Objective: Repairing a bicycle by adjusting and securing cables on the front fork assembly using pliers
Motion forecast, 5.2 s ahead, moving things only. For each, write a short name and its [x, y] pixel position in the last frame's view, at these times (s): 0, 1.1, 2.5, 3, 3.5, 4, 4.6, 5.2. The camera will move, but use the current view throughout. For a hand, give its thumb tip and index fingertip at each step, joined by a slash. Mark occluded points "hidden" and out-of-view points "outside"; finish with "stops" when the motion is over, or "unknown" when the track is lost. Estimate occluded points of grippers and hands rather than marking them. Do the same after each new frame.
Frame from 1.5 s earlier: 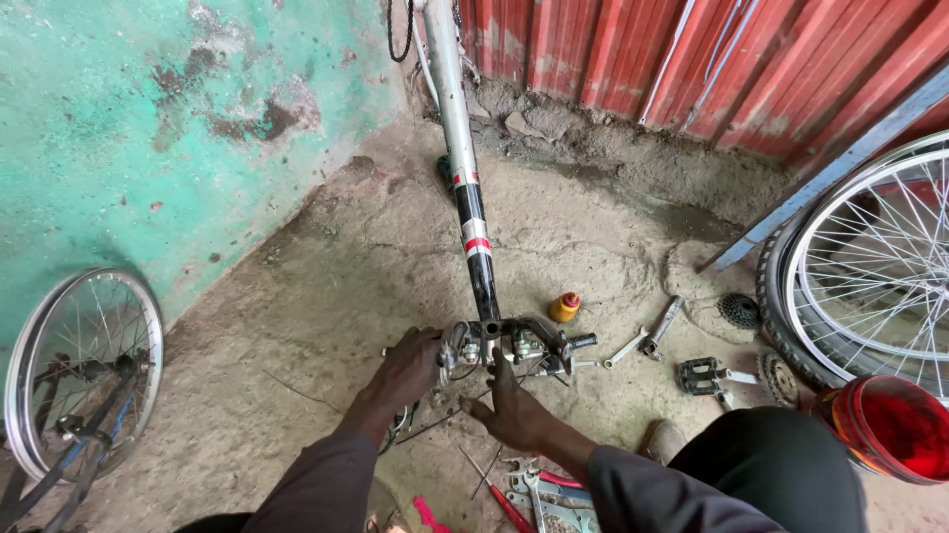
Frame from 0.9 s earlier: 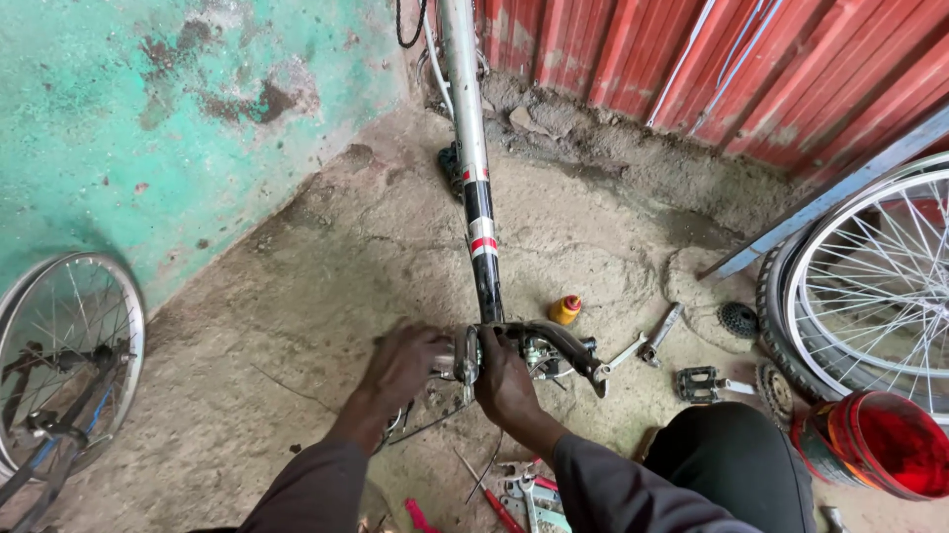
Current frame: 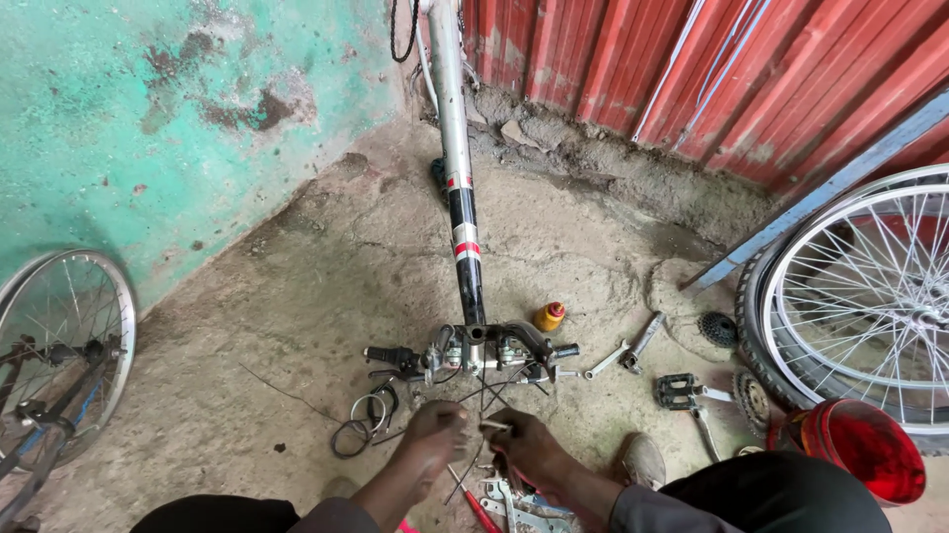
folding hex key multi-tool: [504, 444] [530, 401] [562, 412] [563, 414] [557, 416] [565, 410] [551, 397] [556, 403]
left hand: [463, 421]/[462, 410] [454, 375]/[451, 356] [506, 363]/[514, 362] [523, 363]/[514, 356] [521, 367]/[512, 361] [519, 369]/[519, 367] [516, 372]/[512, 368] [505, 391]/[503, 397]
right hand: [492, 435]/[483, 425] [520, 374]/[521, 368] [536, 374]/[545, 368] [547, 354]/[537, 362] [527, 393]/[518, 376] [529, 365]/[544, 365] [522, 353]/[526, 355] [527, 354]/[525, 359]

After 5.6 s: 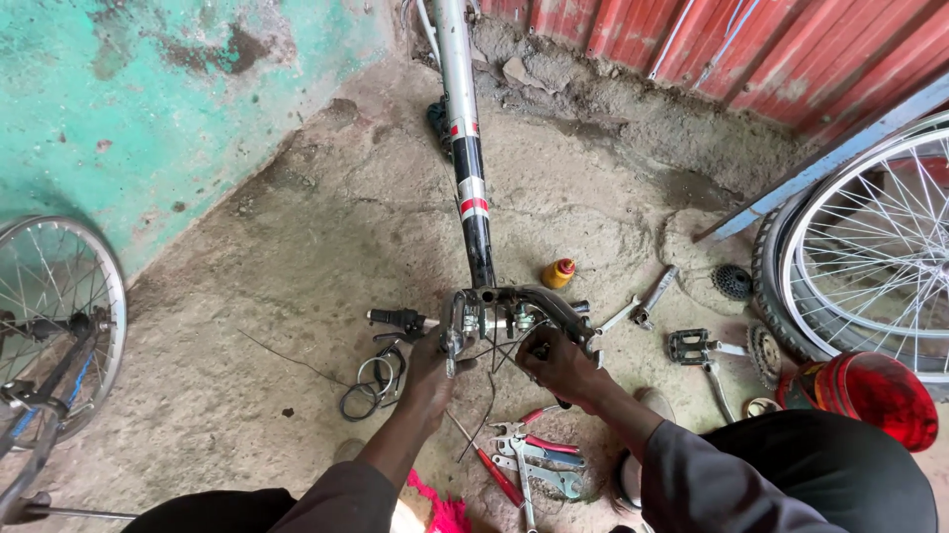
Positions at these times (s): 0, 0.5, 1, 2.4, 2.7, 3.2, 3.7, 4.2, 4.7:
folding hex key multi-tool: [543, 352] [534, 366] [532, 372] [558, 419] [509, 451] [470, 405] [461, 397] stops
left hand: [459, 340]/[457, 322] [449, 327]/[452, 323] [477, 334]/[456, 327] [479, 397]/[463, 379] [463, 414]/[453, 411] [460, 356]/[462, 350] [462, 348]/[460, 350] [470, 339]/[456, 353] [463, 345]/[444, 355]
right hand: [518, 361]/[521, 356] [513, 376]/[514, 374] [511, 380]/[512, 377] [538, 400]/[547, 406] [500, 417]/[503, 426] [491, 374]/[466, 370] [469, 369]/[454, 360] [480, 361]/[465, 365] [480, 365]/[459, 379]

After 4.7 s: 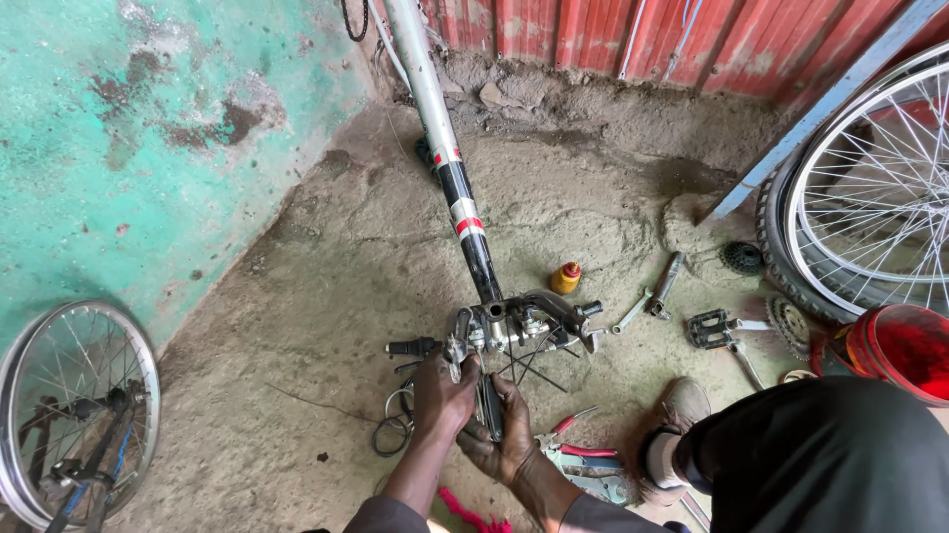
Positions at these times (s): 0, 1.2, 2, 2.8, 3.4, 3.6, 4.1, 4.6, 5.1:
folding hex key multi-tool: [489, 407] [518, 397] [532, 388] [525, 388] [531, 405] [531, 402] [517, 423] [491, 412] [478, 413]
left hand: [477, 360]/[460, 372] [503, 383]/[515, 395] [493, 385]/[489, 374] [490, 381]/[487, 365] [496, 405]/[502, 389] [501, 401]/[498, 394] [488, 381]/[474, 367] [486, 361]/[492, 363] [480, 361]/[462, 369]
right hand: [495, 377]/[478, 394] [523, 424]/[527, 359] [533, 385]/[518, 360] [509, 412]/[509, 384] [523, 417]/[516, 407] [520, 413]/[512, 403] [494, 430]/[502, 391] [489, 379]/[471, 371] [490, 379]/[469, 385]

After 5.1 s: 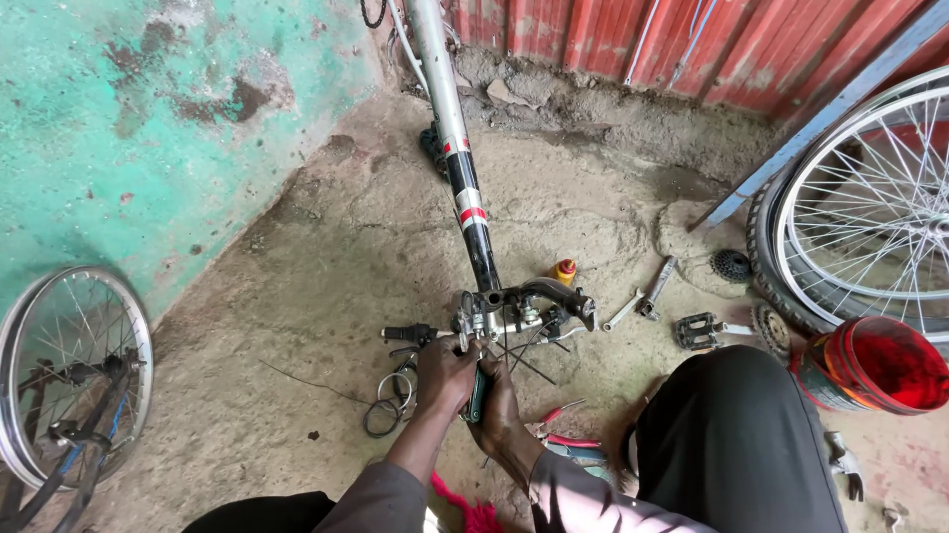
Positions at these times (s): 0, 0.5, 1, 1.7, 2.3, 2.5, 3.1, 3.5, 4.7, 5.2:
folding hex key multi-tool: [476, 394] [478, 391] [468, 388] [488, 375] [492, 377] [485, 383] [480, 386] [480, 388] [489, 389] [489, 386]
left hand: [481, 344]/[462, 351] [475, 344]/[454, 350] [470, 355]/[467, 352] [482, 344]/[480, 359] [480, 340]/[491, 331] [473, 340]/[482, 340] [477, 324]/[464, 328] [474, 327]/[444, 318] [482, 326]/[459, 315] [480, 330]/[468, 308]
right hand: [489, 361]/[469, 367] [484, 362]/[468, 364] [477, 354]/[456, 351] [490, 372]/[491, 360] [522, 367]/[494, 387] [496, 383]/[484, 386] [485, 384]/[477, 354] [481, 378]/[474, 352] [488, 381]/[481, 366] [491, 373]/[477, 366]

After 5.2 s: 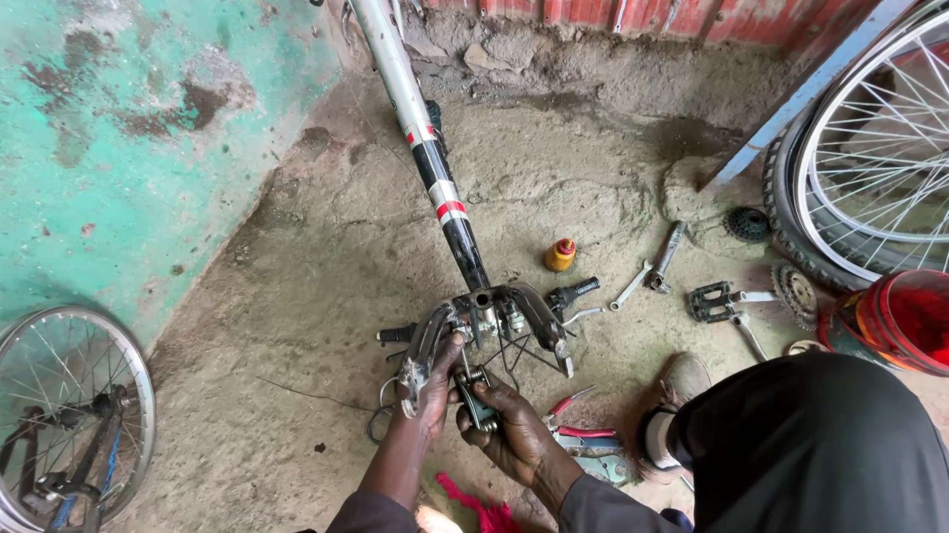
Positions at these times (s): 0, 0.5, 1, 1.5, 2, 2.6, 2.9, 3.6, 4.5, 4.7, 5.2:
left hand: [462, 342]/[451, 316] [460, 342]/[464, 339] [458, 343]/[467, 338] [466, 344]/[452, 316] [462, 339]/[455, 318] [463, 340]/[452, 314] stops
right hand: [478, 387]/[465, 379] [474, 395]/[464, 372] [473, 394]/[468, 363] [464, 403]/[466, 387] [487, 385]/[467, 379] [479, 389]/[472, 386] [497, 377]/[472, 380] [453, 405]/[458, 385] [482, 383]/[468, 376] [480, 383]/[460, 387] [466, 386]/[483, 390]

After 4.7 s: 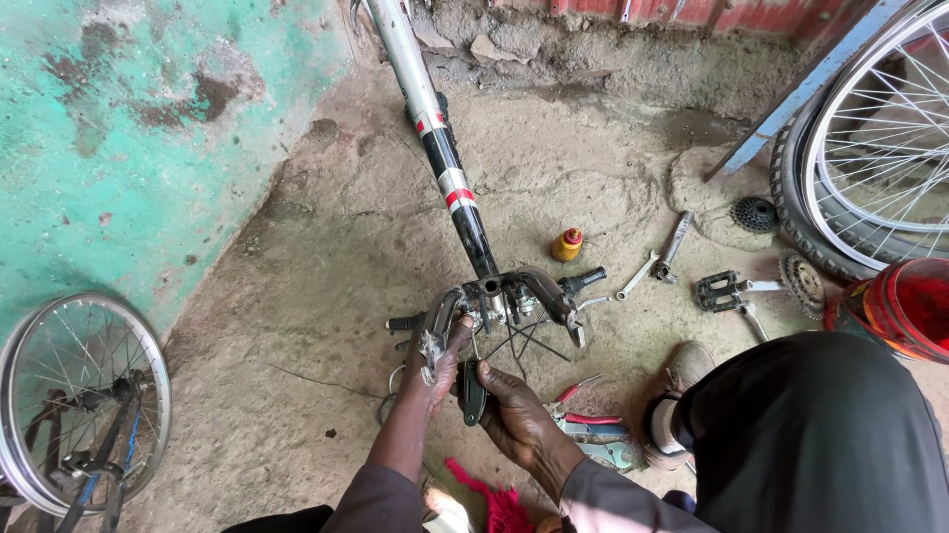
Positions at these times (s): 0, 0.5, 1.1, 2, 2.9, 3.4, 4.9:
folding hex key multi-tool: [472, 391] [484, 387] [482, 386] [477, 384] [485, 385] [497, 368] [487, 373]
right hand: [484, 367]/[465, 372] [471, 370]/[487, 375] [479, 376]/[491, 362] [497, 358]/[469, 364] [479, 374]/[478, 366] [484, 365]/[485, 364] [469, 379]/[481, 351]

